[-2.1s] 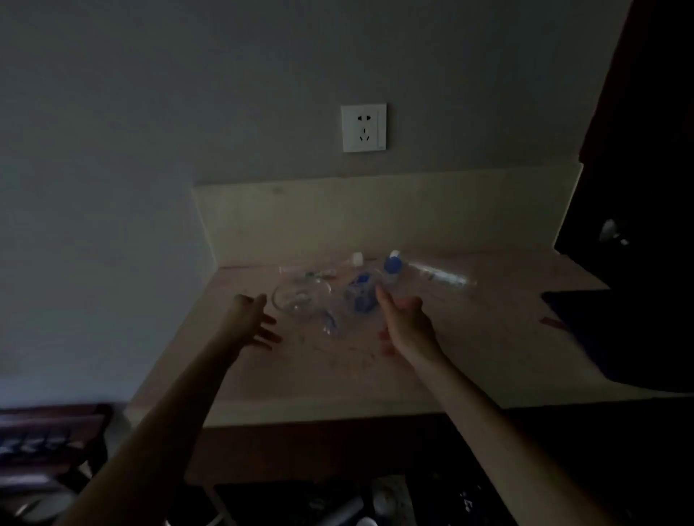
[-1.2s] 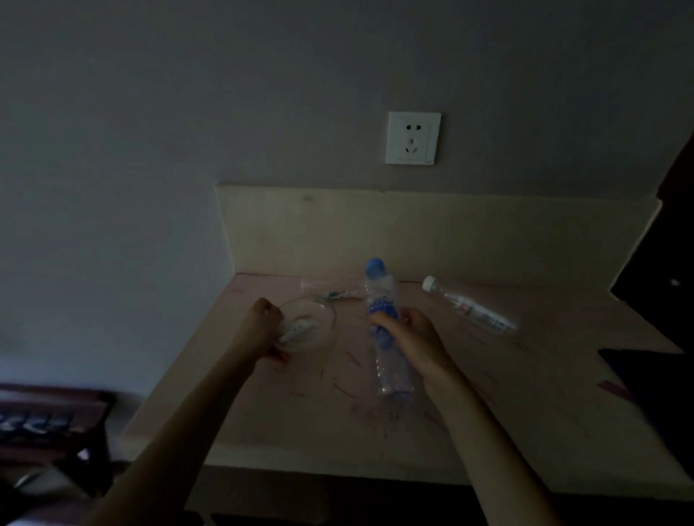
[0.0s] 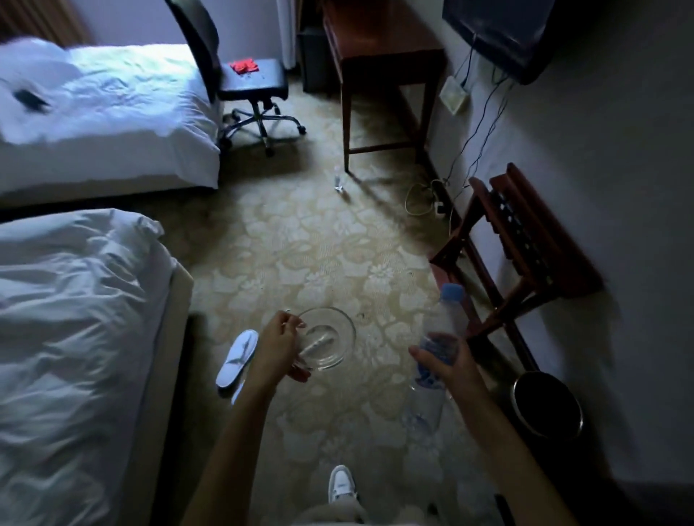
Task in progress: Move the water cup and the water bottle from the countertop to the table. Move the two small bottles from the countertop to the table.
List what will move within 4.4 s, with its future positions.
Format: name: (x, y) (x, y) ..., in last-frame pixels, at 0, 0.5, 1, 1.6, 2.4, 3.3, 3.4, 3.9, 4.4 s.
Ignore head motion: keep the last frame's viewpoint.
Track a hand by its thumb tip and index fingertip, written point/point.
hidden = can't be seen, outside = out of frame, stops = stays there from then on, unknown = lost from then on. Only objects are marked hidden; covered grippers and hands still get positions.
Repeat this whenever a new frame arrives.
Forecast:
clear shallow glass cup: (322, 338) (286, 200) (254, 114) (280, 43) (359, 15) (374, 33) (374, 32) (374, 32) hidden
blue-capped water bottle: (436, 358) (358, 211) (306, 112) (313, 45) (375, 14) (382, 23) (383, 23) (383, 22) hidden
left hand: (293, 321)/(303, 329) (266, 195)/(274, 201) (240, 111)/(246, 117) (273, 42)/(275, 47) (357, 15)/(359, 17) (376, 30)/(374, 39) (372, 29)/(369, 37) (341, 57)/(335, 54) (333, 92)/(328, 91)
right hand: (411, 358)/(426, 342) (345, 201)/(357, 200) (296, 106)/(308, 111) (305, 40)/(317, 50) (368, 14)/(382, 20) (375, 27)/(390, 30) (372, 31)/(387, 31) (312, 80)/(313, 83) (275, 111)/(276, 110)

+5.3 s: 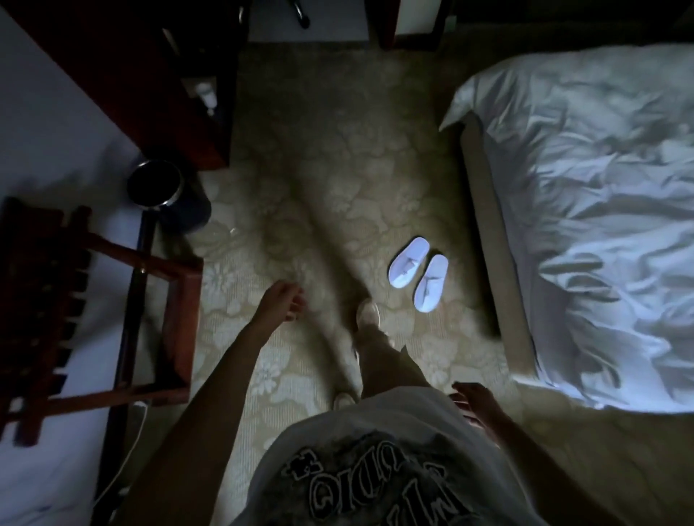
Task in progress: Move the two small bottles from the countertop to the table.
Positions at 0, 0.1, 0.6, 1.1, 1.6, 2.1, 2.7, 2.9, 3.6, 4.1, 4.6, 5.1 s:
small clear white-capped bottle: hidden hidden hidden hidden outside outside outside outside outside (285, 16) (326, 126) (431, 330)
small clear white-capped bottle: hidden hidden hidden hidden outside outside outside outside outside outside (227, 45) (310, 305)
left hand: (298, 288)/(303, 297) (292, 271)/(295, 281) (238, 201)/(241, 203) outside outside outside outside outside outside outside (302, 45)/(312, 82) (433, 277)/(445, 326)
right hand: (454, 386)/(453, 394) (431, 333)/(433, 341) (348, 109)/(347, 114) (326, 22)/(327, 34) outside outside outside outside outside outside outside/(228, 87) (331, 295)/(318, 361)

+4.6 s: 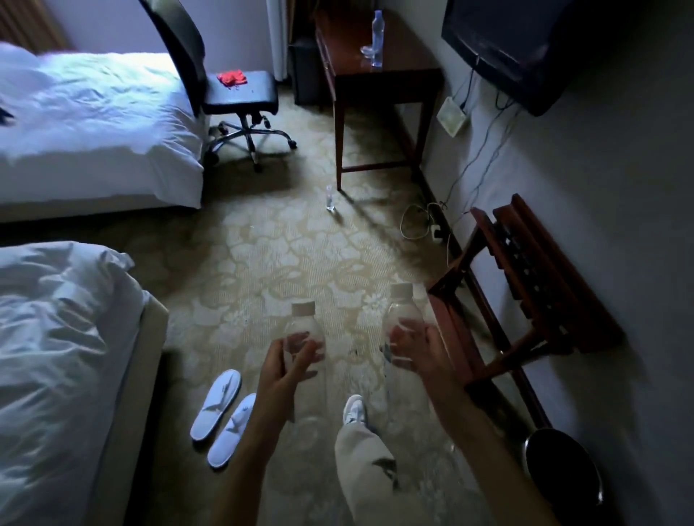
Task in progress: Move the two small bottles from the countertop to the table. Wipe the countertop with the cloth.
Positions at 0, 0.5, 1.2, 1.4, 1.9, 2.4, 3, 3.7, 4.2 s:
small clear white-capped bottle: (305, 365) (233, 190) (267, 86) (284, 75) (336, 65) (358, 78) (366, 81) (366, 81) hidden
small clear white-capped bottle: (406, 347) (292, 147) (299, 62) (307, 45) (349, 40) (356, 48) (362, 49) (362, 49) hidden
left hand: (316, 343)/(309, 334) (229, 134)/(227, 147) (263, 34)/(264, 42) (281, 23)/(281, 29) (324, 24)/(325, 19) (344, 38)/(348, 31) (328, 45)/(330, 47) (310, 110)/(310, 111) (335, 153)/(335, 148)
right hand: (398, 332)/(397, 322) (277, 126)/(288, 137) (289, 44)/(305, 58) (298, 30)/(313, 43) (340, 34)/(354, 36) (347, 43)/(360, 42) (334, 66)/(342, 72) (255, 123)/(251, 117) (262, 168)/(264, 167)

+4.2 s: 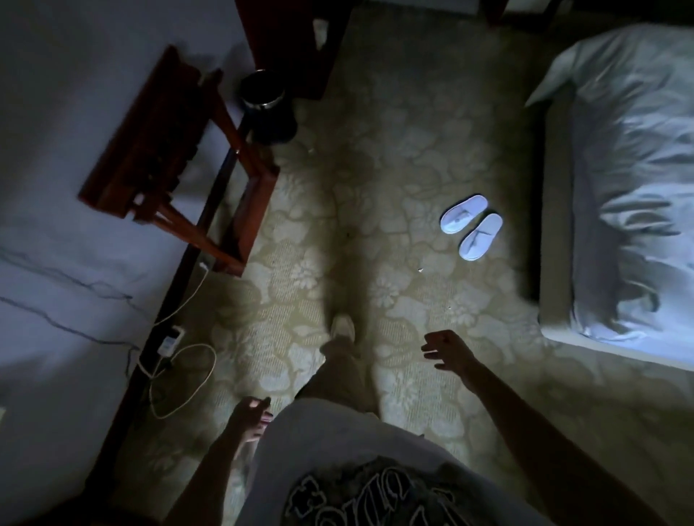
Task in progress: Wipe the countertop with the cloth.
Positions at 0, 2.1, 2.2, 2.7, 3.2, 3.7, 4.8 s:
left hand: (269, 404)/(264, 414) outside outside unknown
right hand: (432, 342)/(428, 343) outside outside outside outside outside outside

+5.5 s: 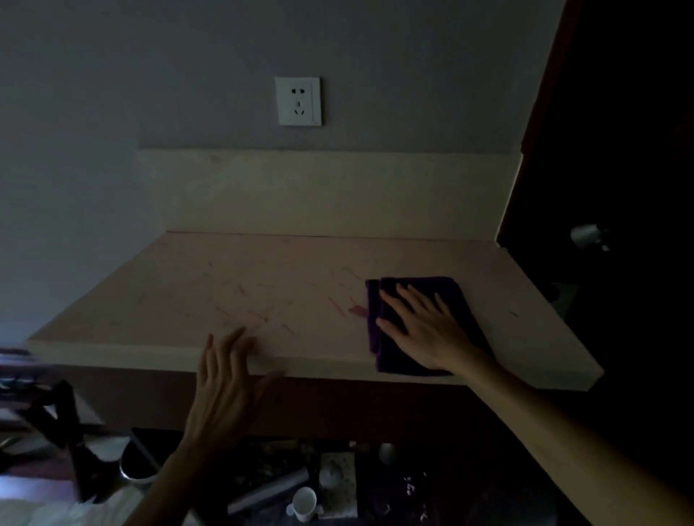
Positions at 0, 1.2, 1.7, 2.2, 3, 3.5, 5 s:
folded purple cloth: (425, 324) (337, 289) (320, 289) (311, 289) (267, 321) (258, 255) (169, 319)
left hand: (276, 363)/(244, 341) (254, 364)/(247, 336) (254, 364)/(245, 340) (188, 326)/(184, 307) (164, 326)/(168, 321) (144, 339)/(149, 324) (92, 341)/(99, 324)
right hand: (381, 318)/(382, 290) (300, 284)/(307, 265) (282, 288)/(290, 267) (274, 286)/(283, 266) (219, 319)/(235, 290) (222, 250)/(240, 237) (123, 317)/(144, 289)

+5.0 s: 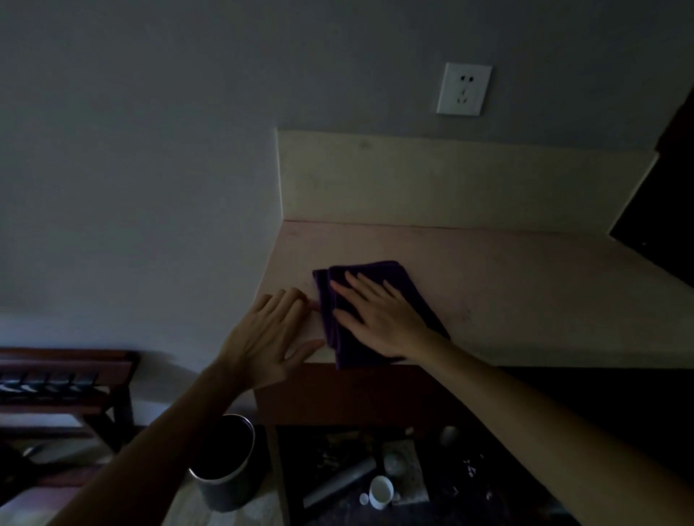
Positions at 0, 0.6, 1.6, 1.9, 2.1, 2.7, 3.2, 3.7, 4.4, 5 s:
folded purple cloth: (375, 311) (318, 239) (304, 247) (307, 246) (337, 280) (355, 254) (359, 278) (332, 255) (330, 241) (547, 248)
left hand: (321, 336)/(302, 317) (316, 338)/(299, 322) (254, 305)/(251, 305) (276, 315)/(275, 309) (273, 316)/(270, 310) (297, 313)/(297, 303) (298, 311)/(290, 297) (308, 307)/(293, 286) (353, 303)/(323, 295) (450, 324)/(410, 294)
right hand: (337, 310)/(334, 281) (288, 235)/(289, 223) (273, 238)/(281, 227) (276, 238)/(284, 226) (305, 273)/(308, 254) (326, 246)/(330, 233) (330, 276)/(325, 255) (303, 250)/(302, 235) (304, 239)/(308, 222) (529, 245)/(521, 231)

